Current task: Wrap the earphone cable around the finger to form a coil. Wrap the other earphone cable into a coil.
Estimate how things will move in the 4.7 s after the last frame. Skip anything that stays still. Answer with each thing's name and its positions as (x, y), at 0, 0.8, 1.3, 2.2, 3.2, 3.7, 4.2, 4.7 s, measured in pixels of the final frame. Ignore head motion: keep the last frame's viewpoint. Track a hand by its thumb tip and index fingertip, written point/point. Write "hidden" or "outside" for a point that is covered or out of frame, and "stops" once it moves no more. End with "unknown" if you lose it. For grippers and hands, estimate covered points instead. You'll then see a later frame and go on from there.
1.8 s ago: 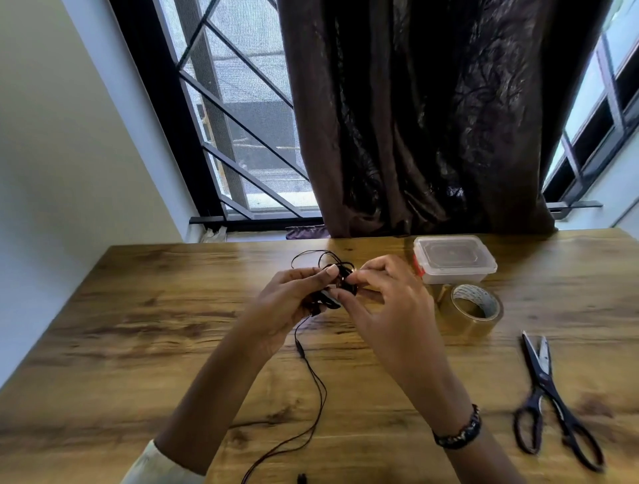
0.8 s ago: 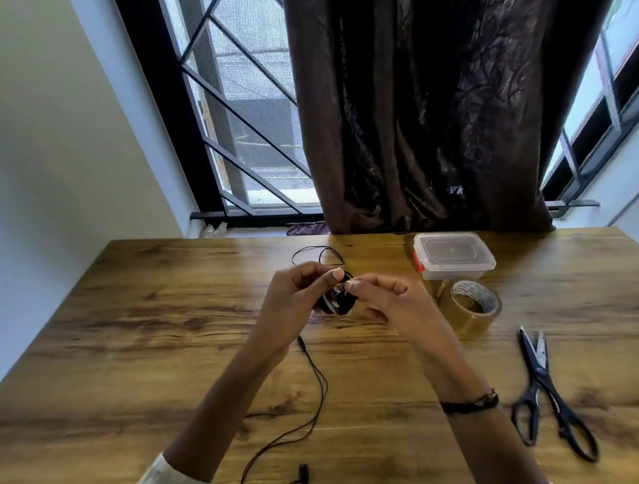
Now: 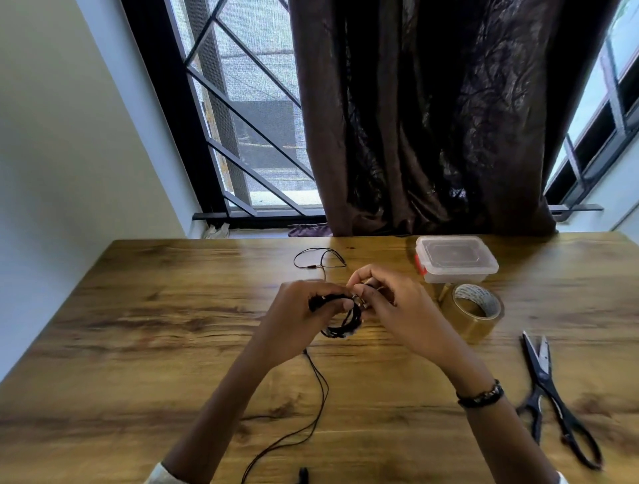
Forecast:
black earphones with silver-white ends: (339, 315) (366, 365) (373, 383) (373, 376) (372, 395) (383, 394) (379, 393) (378, 384)
left hand: (351, 301)/(358, 291) (358, 355)/(356, 351) (361, 374)/(368, 365) (370, 359)/(375, 359) (370, 377)/(374, 375) (376, 377)/(376, 362) (363, 364)/(364, 361) (321, 311)/(325, 308)
right hand: (354, 285)/(347, 287) (373, 356)/(375, 356) (383, 377)/(380, 373) (366, 374)/(370, 360) (382, 375)/(378, 372) (386, 378)/(380, 373) (390, 361)/(380, 359) (347, 310)/(341, 307)

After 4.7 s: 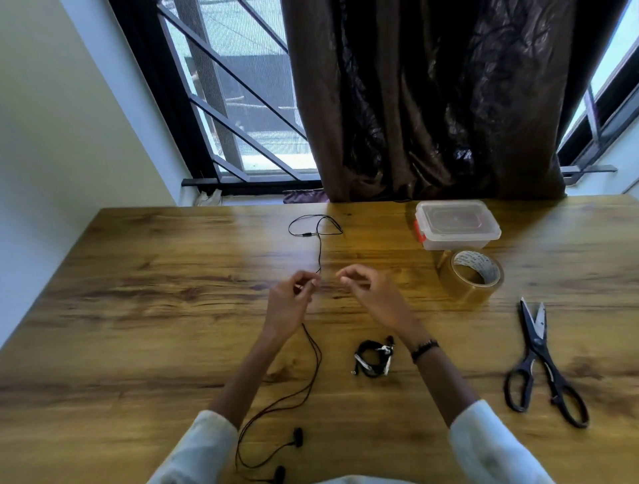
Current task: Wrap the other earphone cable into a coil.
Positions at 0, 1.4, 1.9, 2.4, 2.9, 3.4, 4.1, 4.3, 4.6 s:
all-black earphones: (305, 328) (287, 261) (280, 246) (282, 245) (236, 132) hidden hidden hidden hidden
left hand: (315, 279)/(319, 276) (294, 240)/(297, 244) (295, 218)/(305, 215) (298, 180)/(309, 148) (273, 135)/(285, 105) (300, 148)/(306, 100) (314, 207)/(332, 166) (310, 200)/(338, 169) (317, 202)/(346, 173)
right hand: (342, 278)/(335, 275) (294, 250)/(293, 245) (299, 216)/(290, 194) (306, 203)/(298, 218) (297, 221)/(287, 231) (315, 230)/(302, 240) (330, 152)/(322, 166) (336, 135)/(328, 152) (334, 137)/(327, 152)

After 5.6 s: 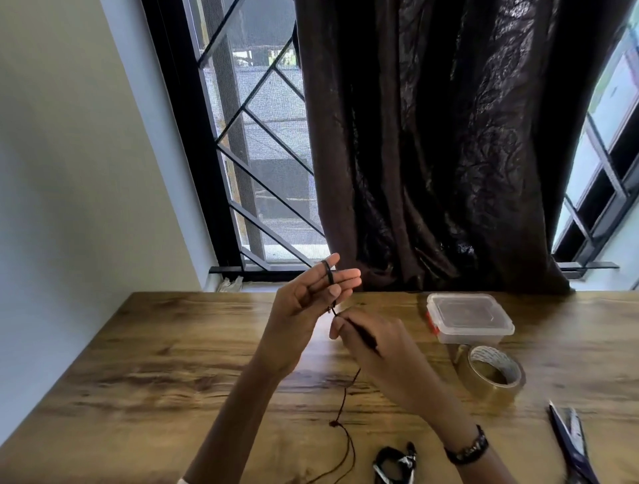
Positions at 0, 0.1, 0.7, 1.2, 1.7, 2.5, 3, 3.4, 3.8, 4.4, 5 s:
all-black earphones: (336, 313) (335, 310) (341, 313) (345, 301) (303, 288) (318, 305) (318, 294) (325, 295) (331, 313) (326, 301) (316, 290)
left hand: (335, 291)/(336, 256) (335, 294)/(337, 259) (339, 310)/(366, 293) (329, 294)/(354, 290) (291, 272)/(310, 256) (317, 292)/(342, 282) (320, 287)/(333, 255) (323, 299)/(332, 267) (328, 311)/(354, 298) (324, 299)/(352, 282) (314, 291)/(320, 254)
right hand: (336, 320)/(332, 340) (341, 315)/(339, 335) (352, 278)/(349, 285) (357, 276)/(345, 284) (370, 316)/(359, 320) (337, 287)/(319, 286) (318, 318)/(305, 335) (343, 320)/(332, 341) (353, 276)/(348, 289) (344, 286)/(327, 297) (322, 334)/(320, 349)

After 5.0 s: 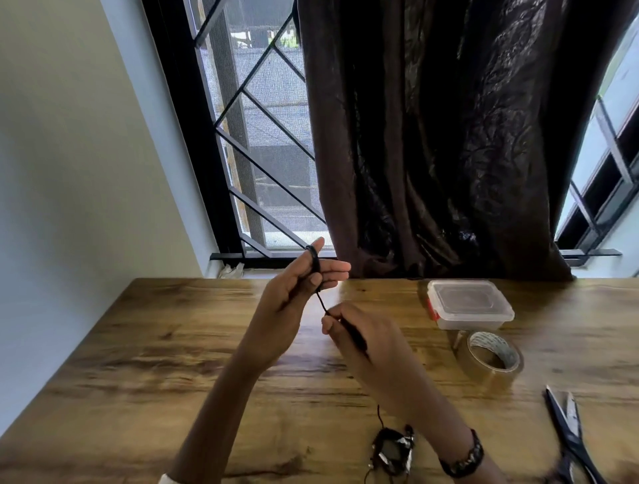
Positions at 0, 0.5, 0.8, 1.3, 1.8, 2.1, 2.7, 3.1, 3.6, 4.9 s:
all-black earphones: (316, 274) (336, 289) (336, 288) (323, 263) (323, 265) (336, 285) (333, 282) (325, 262) (324, 260) (330, 268)
left hand: (315, 276)/(321, 239) (332, 291)/(357, 276) (334, 287)/(358, 288) (319, 258)/(346, 242) (325, 266)/(335, 236) (331, 283)/(356, 274) (330, 274)/(366, 264) (325, 261)/(346, 232) (323, 263)/(333, 232) (326, 260)/(352, 241)
right hand: (322, 318)/(321, 333) (349, 255)/(347, 267) (349, 245)/(347, 260) (344, 286)/(337, 306) (330, 313)/(330, 330) (347, 274)/(343, 290) (352, 247)/(344, 260) (342, 268)/(333, 293) (329, 306)/(322, 324) (353, 269)/(343, 289)

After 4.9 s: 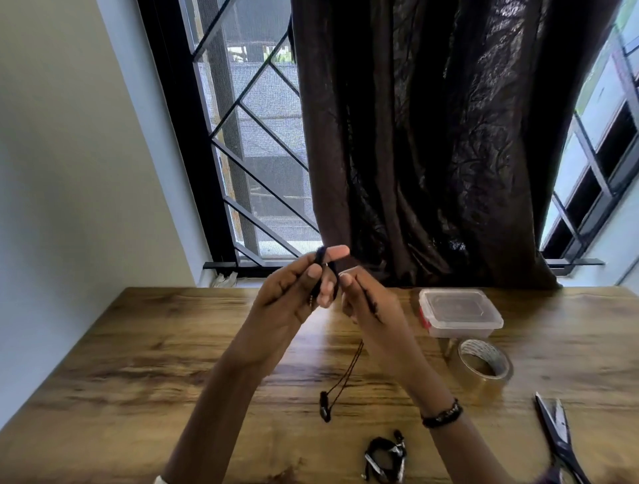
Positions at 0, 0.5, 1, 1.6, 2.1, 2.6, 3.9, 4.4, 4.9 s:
all-black earphones: (323, 275) (311, 273) (330, 293) (337, 293) (325, 281) (323, 279) (330, 292) (308, 283) (318, 287)
left hand: (319, 267)/(344, 249) (309, 273)/(318, 247) (324, 292)/(346, 287) (326, 280)/(356, 279) (314, 270)/(341, 265) (313, 265)/(333, 269) (319, 274)/(329, 293) (310, 278)/(325, 264) (318, 276)/(332, 285)
right hand: (345, 276)/(336, 295) (317, 319)/(314, 335) (344, 276)/(344, 297) (354, 269)/(349, 287) (336, 308)/(328, 325) (331, 321)/(315, 342) (335, 289)/(322, 281) (321, 332)/(318, 319) (325, 335)/(318, 331)

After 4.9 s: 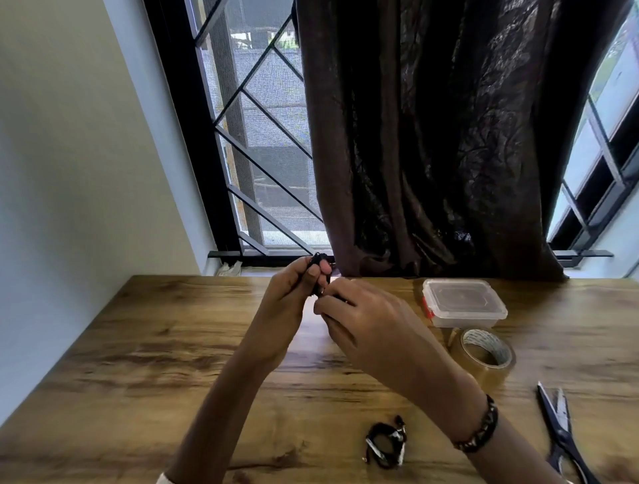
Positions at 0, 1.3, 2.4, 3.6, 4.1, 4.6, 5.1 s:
all-black earphones: (321, 274) (330, 259) (328, 262) (330, 275) (338, 256) (340, 268) (340, 269)
left hand: (321, 264)/(334, 272) (327, 245)/(339, 255) (303, 222)/(336, 243) (324, 258)/(337, 247) (325, 243)/(336, 224) (333, 249)/(347, 239) (330, 253)/(346, 250)
right hand: (328, 321)/(321, 317) (340, 258)/(330, 236) (324, 250)/(318, 256) (358, 267)/(355, 275) (357, 242)/(349, 236) (358, 260)/(341, 251) (333, 286)/(346, 244)

